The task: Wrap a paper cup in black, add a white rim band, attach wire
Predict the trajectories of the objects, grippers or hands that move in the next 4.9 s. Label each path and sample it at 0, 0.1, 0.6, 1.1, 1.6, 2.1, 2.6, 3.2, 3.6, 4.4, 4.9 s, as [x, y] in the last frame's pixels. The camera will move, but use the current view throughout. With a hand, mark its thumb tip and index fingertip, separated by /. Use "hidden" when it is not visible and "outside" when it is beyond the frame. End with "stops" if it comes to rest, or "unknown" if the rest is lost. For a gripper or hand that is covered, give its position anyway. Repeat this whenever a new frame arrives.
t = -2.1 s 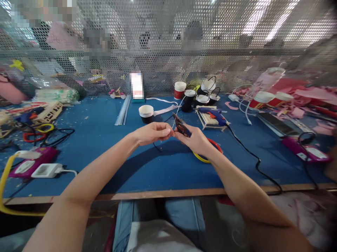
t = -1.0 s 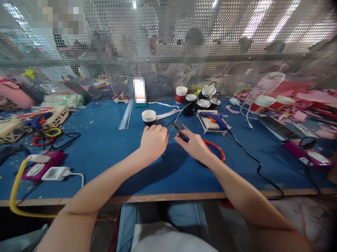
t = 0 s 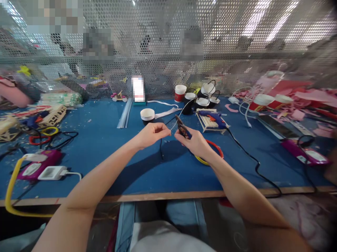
dark-handled pliers: [182, 129] [182, 129] [179, 134] [179, 134] [180, 133] [180, 133] [183, 129] [183, 130] [176, 142] [183, 131] [183, 131]
thin silver wire: [181, 113] [180, 113] [180, 114] [176, 113] [177, 115] [178, 114] [184, 110] [183, 110] [169, 128] [168, 123] [168, 123]
left hand: [172, 132]/[169, 136] [171, 131]/[168, 136] [168, 126]/[168, 133] [171, 131]/[165, 136] [170, 128]/[168, 134] [165, 128]/[164, 131] [154, 142]/[154, 140] [159, 135]/[159, 136] [167, 130]/[175, 128] [163, 126]/[167, 123] [163, 126]/[167, 122]
right hand: [176, 134]/[177, 136] [175, 136]/[176, 136] [172, 140]/[173, 140] [173, 140]/[175, 140] [174, 138]/[175, 138] [173, 140]/[175, 141] [177, 137]/[177, 138] [177, 138]/[176, 139] [176, 153]/[170, 156] [175, 138]/[175, 133] [175, 138]/[176, 134]

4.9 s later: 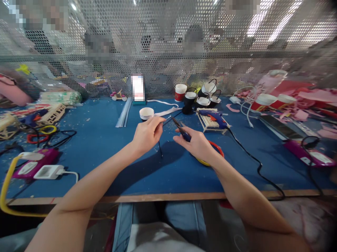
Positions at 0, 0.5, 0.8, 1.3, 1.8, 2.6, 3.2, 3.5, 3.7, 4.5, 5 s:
thin silver wire: [167, 122] [168, 124] [166, 124] [167, 122] [165, 126] [166, 126] [167, 126] [165, 131] [167, 129] [167, 124] [167, 125]
left hand: [161, 125]/[166, 121] [167, 127]/[168, 126] [168, 124]/[165, 131] [168, 122]/[168, 128] [167, 125]/[166, 131] [166, 128]/[167, 132] [166, 128]/[166, 132] [168, 130]/[168, 138] [170, 129]/[169, 137] [167, 127]/[168, 131] [166, 128]/[168, 130]

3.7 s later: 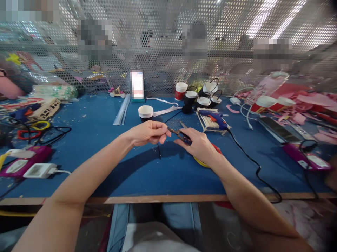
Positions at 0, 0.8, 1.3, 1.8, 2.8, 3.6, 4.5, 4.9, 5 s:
left hand: [169, 129]/[169, 137] [167, 127]/[167, 130] [166, 127]/[167, 130] [169, 129]/[169, 134] [167, 127]/[168, 131] [169, 128]/[169, 133] [168, 125]/[167, 129] [169, 126]/[169, 131] [169, 126]/[170, 133]
right hand: [175, 141]/[176, 133] [172, 142]/[177, 139] [173, 140]/[177, 139] [174, 142]/[178, 130] [173, 140]/[177, 134] [175, 142]/[180, 128] [174, 142]/[179, 127] [175, 140]/[179, 131] [176, 140]/[179, 131]

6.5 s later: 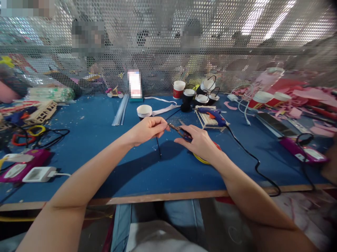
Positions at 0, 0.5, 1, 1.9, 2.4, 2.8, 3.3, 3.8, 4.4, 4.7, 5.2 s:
left hand: [168, 125]/[167, 132] [169, 126]/[169, 132] [169, 127]/[170, 132] [171, 131]/[172, 138] [164, 127]/[165, 131] [168, 125]/[170, 132] [168, 126]/[170, 131] [167, 126]/[169, 130] [169, 125]/[171, 130] [168, 126]/[171, 130] [168, 124]/[170, 127]
right hand: [175, 140]/[178, 129] [175, 141]/[177, 130] [175, 140]/[178, 130] [177, 139]/[178, 129] [172, 139]/[175, 136] [175, 137]/[177, 130] [174, 138]/[175, 131] [173, 137]/[176, 133] [173, 139]/[176, 127] stops

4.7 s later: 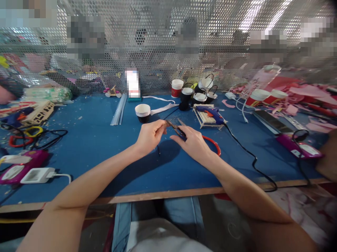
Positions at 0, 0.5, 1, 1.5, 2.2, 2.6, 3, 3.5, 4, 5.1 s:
dark-handled pliers: [179, 131] [182, 128] [178, 129] [179, 129] [182, 122] [165, 112] [150, 99] [152, 102] [156, 108] [156, 108]
thin silver wire: [165, 122] [167, 123] [165, 121] [165, 121] [136, 129] [134, 128] [130, 127] [151, 125] [158, 134] [152, 131]
left hand: [166, 125]/[169, 129] [166, 122]/[169, 125] [165, 122]/[166, 123] [166, 124]/[167, 124] [148, 108]/[150, 107] [147, 107]/[147, 106] [147, 108]/[147, 108] [148, 104]/[146, 106] [160, 125]/[157, 126] [154, 130]/[152, 129]
right hand: [171, 136]/[174, 128] [173, 135]/[175, 128] [171, 138]/[175, 124] [171, 137]/[175, 127] [175, 127]/[182, 120] [160, 114]/[167, 111] [149, 106]/[155, 101] [152, 102]/[153, 112] [160, 138]/[160, 142] [157, 142]/[158, 146]

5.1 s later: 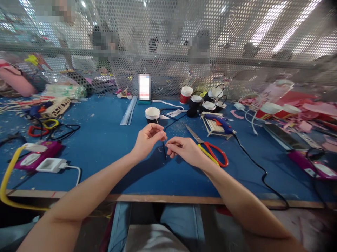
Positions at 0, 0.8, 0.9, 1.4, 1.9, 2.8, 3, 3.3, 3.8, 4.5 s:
thin silver wire: [162, 134] [160, 132] [161, 133] [160, 133] [160, 132] [168, 135] [167, 135] [172, 140] stops
left hand: [165, 133]/[162, 131] [164, 132]/[161, 130] [165, 133]/[162, 131] [163, 131]/[159, 130] [162, 131]/[159, 129] [164, 135]/[165, 136] [168, 137]/[166, 139] [173, 143]/[169, 145] [174, 146]/[170, 147] [176, 146]/[171, 148]
right hand: [167, 145]/[167, 149] [167, 144]/[166, 148] [167, 144]/[165, 148] [167, 143]/[166, 147] [168, 143]/[167, 147] [177, 136]/[173, 140] [185, 128]/[178, 128] [177, 132]/[177, 133] [180, 130]/[178, 132] [181, 129]/[181, 133]

